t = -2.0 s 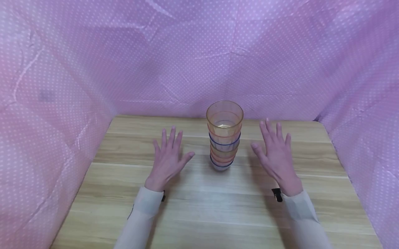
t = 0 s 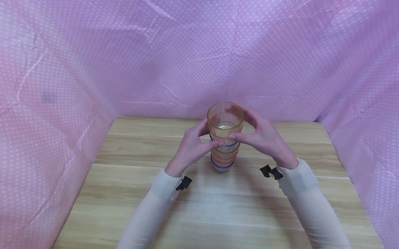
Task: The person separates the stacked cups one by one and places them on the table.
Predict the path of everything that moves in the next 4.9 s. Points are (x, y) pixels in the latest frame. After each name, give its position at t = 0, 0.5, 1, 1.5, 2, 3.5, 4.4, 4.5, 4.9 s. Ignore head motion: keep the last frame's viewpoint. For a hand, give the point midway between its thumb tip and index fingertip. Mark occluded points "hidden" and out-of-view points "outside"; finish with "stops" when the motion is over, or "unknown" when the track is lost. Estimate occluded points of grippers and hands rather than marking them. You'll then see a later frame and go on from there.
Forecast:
yellow plastic cup: (225, 122) (225, 121) (225, 118) (231, 110) (252, 107) (268, 140) (259, 146) (258, 147) (256, 148)
right hand: (229, 121) (228, 123) (229, 119) (236, 110) (256, 108) (270, 142) (260, 148) stops

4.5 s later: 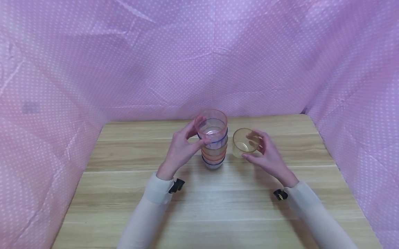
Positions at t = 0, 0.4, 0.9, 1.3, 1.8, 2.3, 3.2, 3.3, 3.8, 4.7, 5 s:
yellow plastic cup: (246, 142) (244, 144) (243, 146) (243, 148) (244, 148) (241, 150) stops
left hand: (205, 129) (206, 129) (206, 129) (205, 128) (205, 129) (204, 128) (204, 132) (204, 131) (207, 135) stops
right hand: (248, 144) (246, 145) (246, 148) (246, 150) (248, 148) (254, 137) (229, 127) (224, 126) (216, 127) stops

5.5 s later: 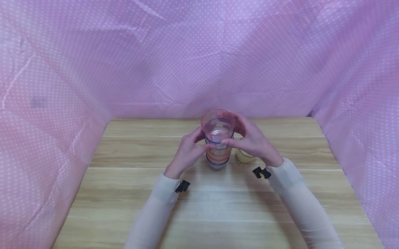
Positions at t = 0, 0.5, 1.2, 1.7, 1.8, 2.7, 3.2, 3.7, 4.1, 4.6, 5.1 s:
pink plastic cup: (218, 126) (217, 125) (219, 124) (220, 122) (221, 122) (234, 113) (247, 113) (261, 118) (270, 123) (278, 127) (281, 130)
right hand: (220, 128) (221, 127) (223, 126) (224, 124) (224, 123) (239, 115) (251, 117) (265, 122) (274, 126) (283, 129) (286, 132)

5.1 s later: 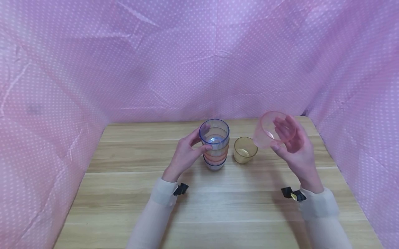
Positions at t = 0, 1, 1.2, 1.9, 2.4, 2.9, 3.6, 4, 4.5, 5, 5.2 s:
pink plastic cup: (274, 130) (279, 139) (280, 139) (274, 145) (272, 146) (269, 148) stops
right hand: (279, 131) (284, 140) (284, 141) (278, 144) (273, 147) (273, 148) (273, 151) (274, 149) (285, 142) (275, 140) (266, 139)

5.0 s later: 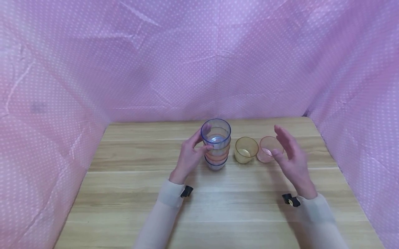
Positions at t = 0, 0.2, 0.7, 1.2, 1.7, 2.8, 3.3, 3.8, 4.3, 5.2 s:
right hand: (276, 140) (268, 139) (248, 137) (231, 136) (226, 135) (224, 137) (219, 135) stops

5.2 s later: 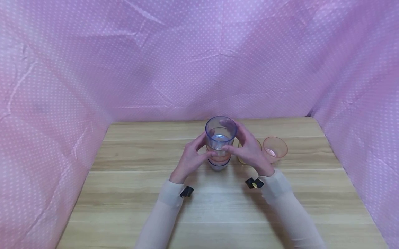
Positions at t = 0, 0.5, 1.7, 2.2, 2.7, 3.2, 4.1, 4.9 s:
blue plastic cup: (221, 133) (222, 131) (242, 127) (256, 127) (266, 126) (279, 127) (296, 131) (309, 135)
right hand: (222, 133) (223, 130) (243, 129) (258, 129) (268, 129) (280, 129) (299, 133) (312, 140)

